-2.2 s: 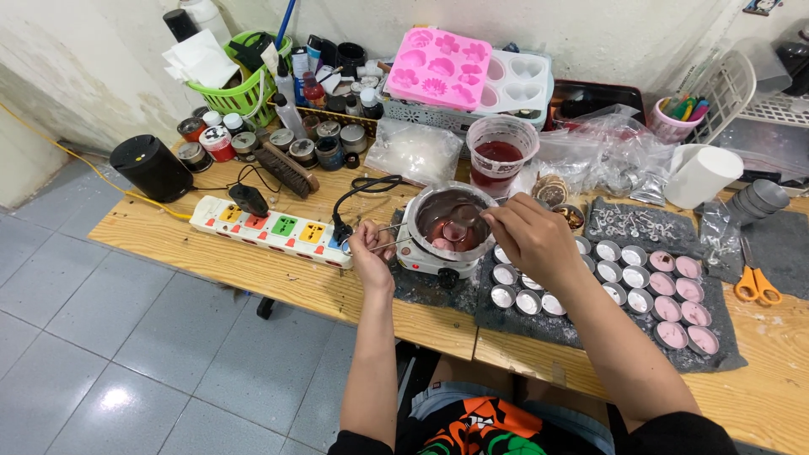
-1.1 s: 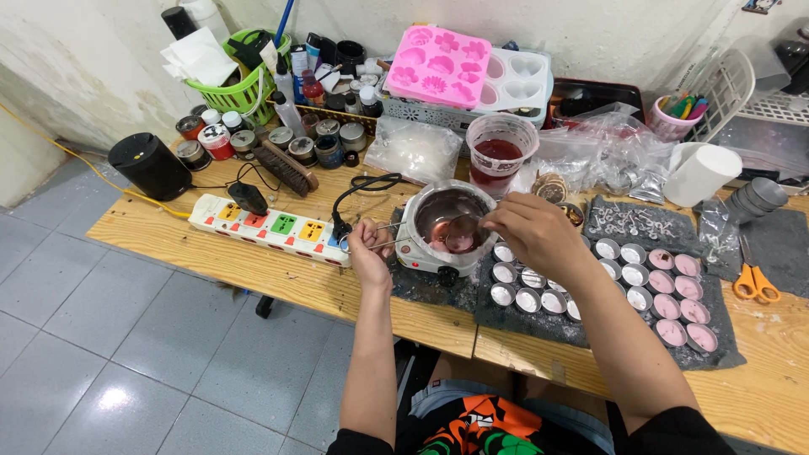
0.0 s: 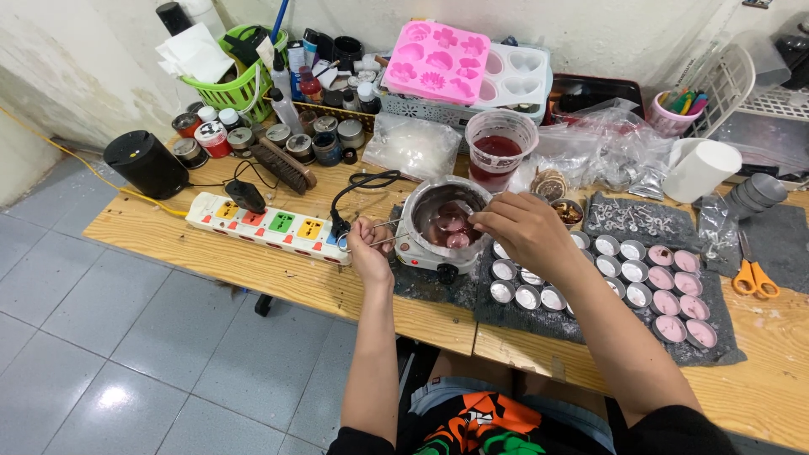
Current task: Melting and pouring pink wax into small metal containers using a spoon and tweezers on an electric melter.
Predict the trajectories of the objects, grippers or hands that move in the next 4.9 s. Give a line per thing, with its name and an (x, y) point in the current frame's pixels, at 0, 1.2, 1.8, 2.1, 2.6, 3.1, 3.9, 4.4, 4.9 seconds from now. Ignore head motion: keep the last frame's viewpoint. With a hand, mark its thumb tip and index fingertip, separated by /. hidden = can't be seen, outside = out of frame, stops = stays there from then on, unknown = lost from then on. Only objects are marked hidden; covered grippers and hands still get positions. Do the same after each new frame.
metal spoon: (470, 215) (445, 214) (458, 240) (484, 220) (476, 219) (450, 223) (467, 240) (491, 220) (499, 199)
pink wax disc: (453, 224) (441, 226) (437, 231) (442, 226) (439, 222) (441, 231) (446, 230) (450, 229) (452, 219)
pink wax disc: (458, 240) (456, 236) (455, 236) (462, 230) (459, 211) (457, 214) (454, 218) (460, 222) (466, 227)
right hand: (482, 231)/(477, 220) (457, 217)/(456, 211) (478, 261)/(474, 250) (503, 224)/(501, 219) (490, 231)/(488, 224) (463, 231)/(462, 223) (481, 270)/(476, 251) (534, 231)/(522, 229) (535, 181)/(527, 189)

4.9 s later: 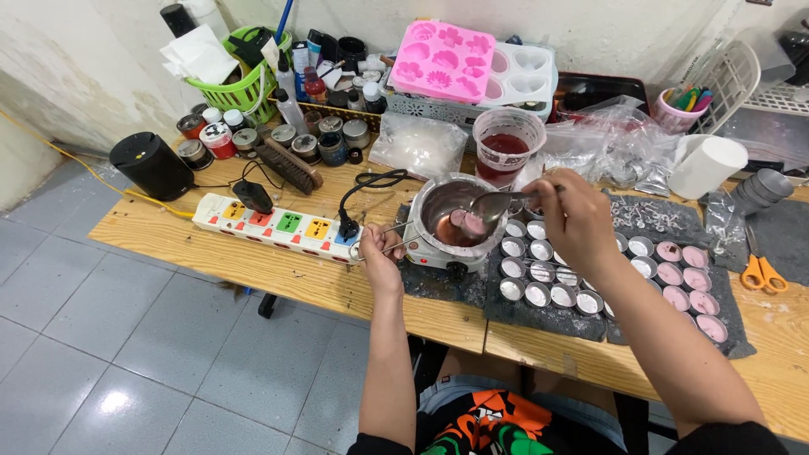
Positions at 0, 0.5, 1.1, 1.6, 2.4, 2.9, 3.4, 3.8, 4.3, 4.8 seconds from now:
metal spoon: (508, 198) (500, 199) (480, 225) (478, 213) (487, 200) stops
metal tweezers: (550, 269) (550, 269) (550, 269) (550, 269) (550, 269) (572, 269) (523, 214) (473, 211) (485, 217) (482, 209)
pink wax disc: (459, 219) (450, 217) (449, 218) (449, 217) (442, 224) stops
pink wax disc: (473, 226) (466, 231) (457, 238) stops
right hand: (544, 180)/(535, 188) (510, 210)/(515, 205) (495, 240)/(490, 226) (490, 231)/(487, 219) (511, 189)/(506, 176) (573, 284)/(573, 268) (536, 224)/(534, 212) (495, 223)/(511, 216) (505, 219)/(525, 219) (502, 219)/(515, 220)

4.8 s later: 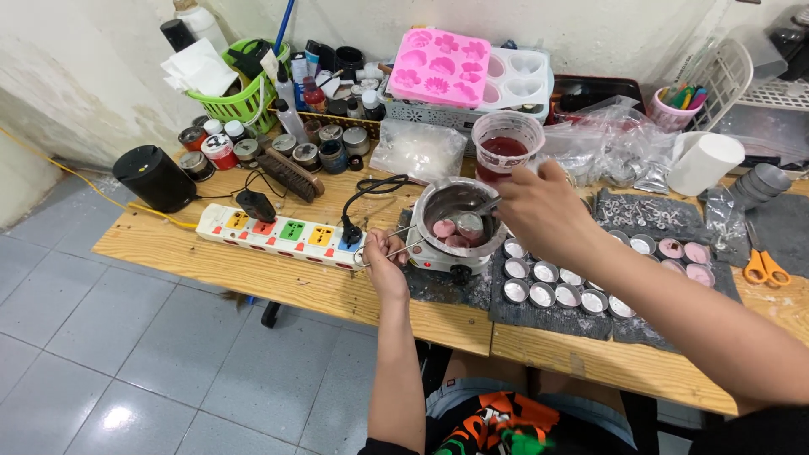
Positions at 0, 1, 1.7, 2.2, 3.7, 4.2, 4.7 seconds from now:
metal spoon: (484, 207) (484, 207) (484, 207) (484, 207) (484, 207) (484, 207) (500, 211)
metal tweezers: (489, 210) (534, 230) (541, 229) (583, 237) (689, 268) (597, 263) hidden
small metal tealight cup: (469, 226) (494, 224) (499, 221) (552, 230) (601, 299) stops
right hand: (504, 221)/(517, 222) (545, 243)/(551, 238) (554, 240)/(560, 236) (578, 239)/(584, 235) (686, 275)/(687, 264) (601, 274)/(604, 265) (529, 213)/(530, 185)

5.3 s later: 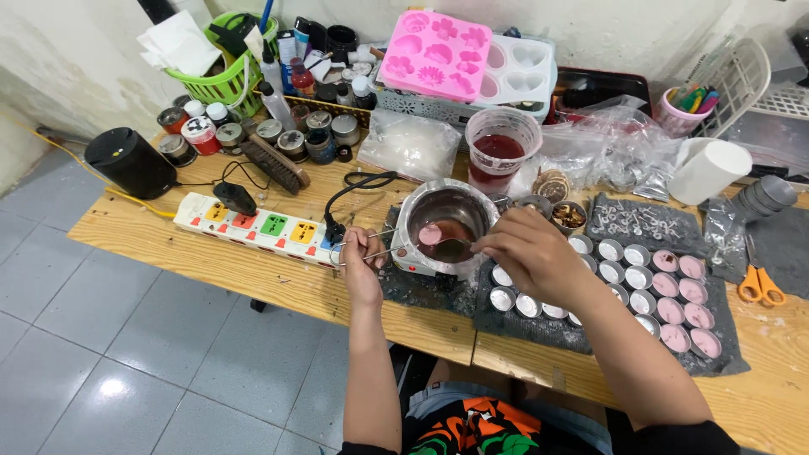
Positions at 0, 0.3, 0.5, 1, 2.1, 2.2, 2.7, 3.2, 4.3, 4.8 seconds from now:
metal spoon: (469, 246) (486, 228) (486, 229) (493, 205) (492, 211) (490, 205) (482, 224) (478, 243) (481, 227) (459, 240)
pink wax disc: (430, 235) (433, 231) (432, 234) (433, 239) (432, 239) (431, 238) (432, 239) (436, 245) (447, 248) (449, 249)
right hand: (488, 249)/(480, 245) (509, 209)/(502, 214) (514, 199)/(501, 210) (522, 213)/(515, 210) (528, 194)/(518, 200) (521, 201)/(515, 203) (498, 237)/(492, 229) (492, 242)/(489, 235) (493, 238)/(491, 231) (484, 250)/(481, 243)

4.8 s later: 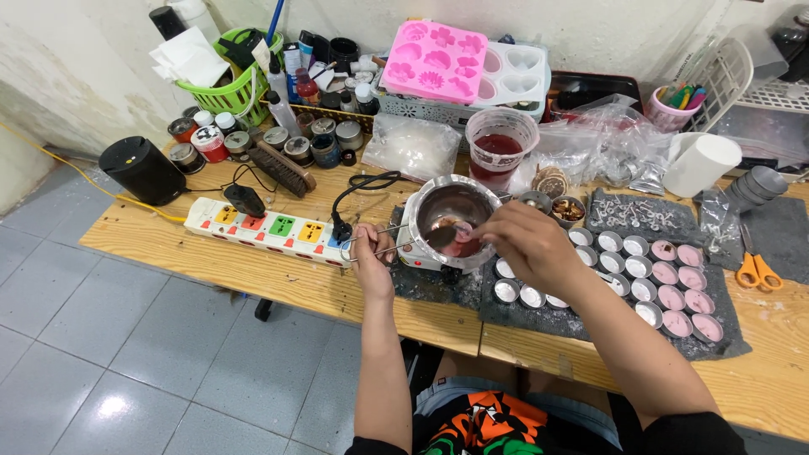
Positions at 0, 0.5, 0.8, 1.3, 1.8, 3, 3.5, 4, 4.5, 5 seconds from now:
metal spoon: (461, 234) (493, 208) (477, 211) (480, 212) (484, 215) (477, 216) (486, 214) (490, 218) (485, 204) (482, 226)
pink wax disc: (452, 243) (455, 244) (455, 245) (446, 240) (442, 229) (442, 235) (443, 216) (436, 228) stops
pink wax disc: (463, 231) (461, 227) (460, 229) (460, 250) hidden hidden (457, 208) (454, 215) (461, 238) (456, 220)
right hand: (486, 239)/(482, 233) (504, 216)/(505, 211) (493, 220)/(490, 212) (497, 225)/(496, 222) (498, 222)/(497, 216) (493, 226)/(490, 219) (496, 219)/(497, 217) (512, 198)/(506, 206) (525, 191)/(514, 196) (495, 222)/(497, 219)

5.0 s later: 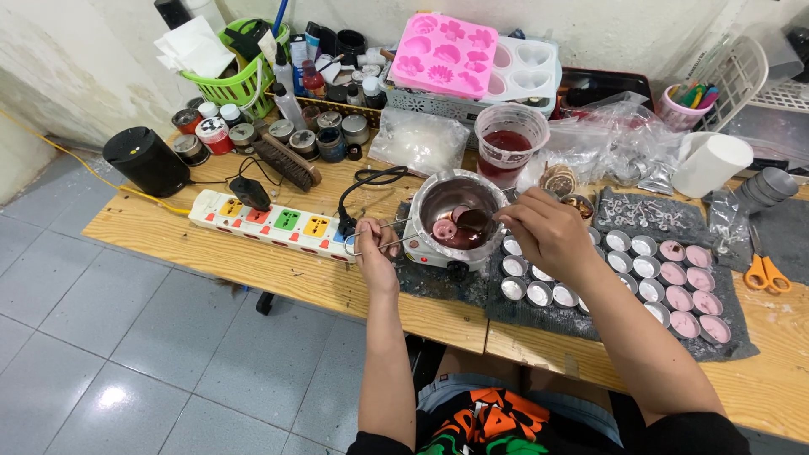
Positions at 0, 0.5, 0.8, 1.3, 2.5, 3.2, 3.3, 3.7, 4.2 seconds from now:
metal spoon: (488, 221) (504, 209) (491, 192) (479, 228) (481, 221) (495, 200) (499, 191) (496, 223) (486, 216)
pink wax disc: (461, 215) (458, 213) (460, 215) (458, 210) (465, 236) (464, 235) (465, 235) (458, 217) (454, 213)
right hand: (502, 217)/(503, 214) (540, 177)/(525, 189) (523, 192)/(515, 193) (495, 229)/(495, 225) (500, 228)/(497, 222) (538, 177)/(524, 186) (546, 175)/(533, 182) (515, 216)/(516, 213) (509, 218)/(508, 215)

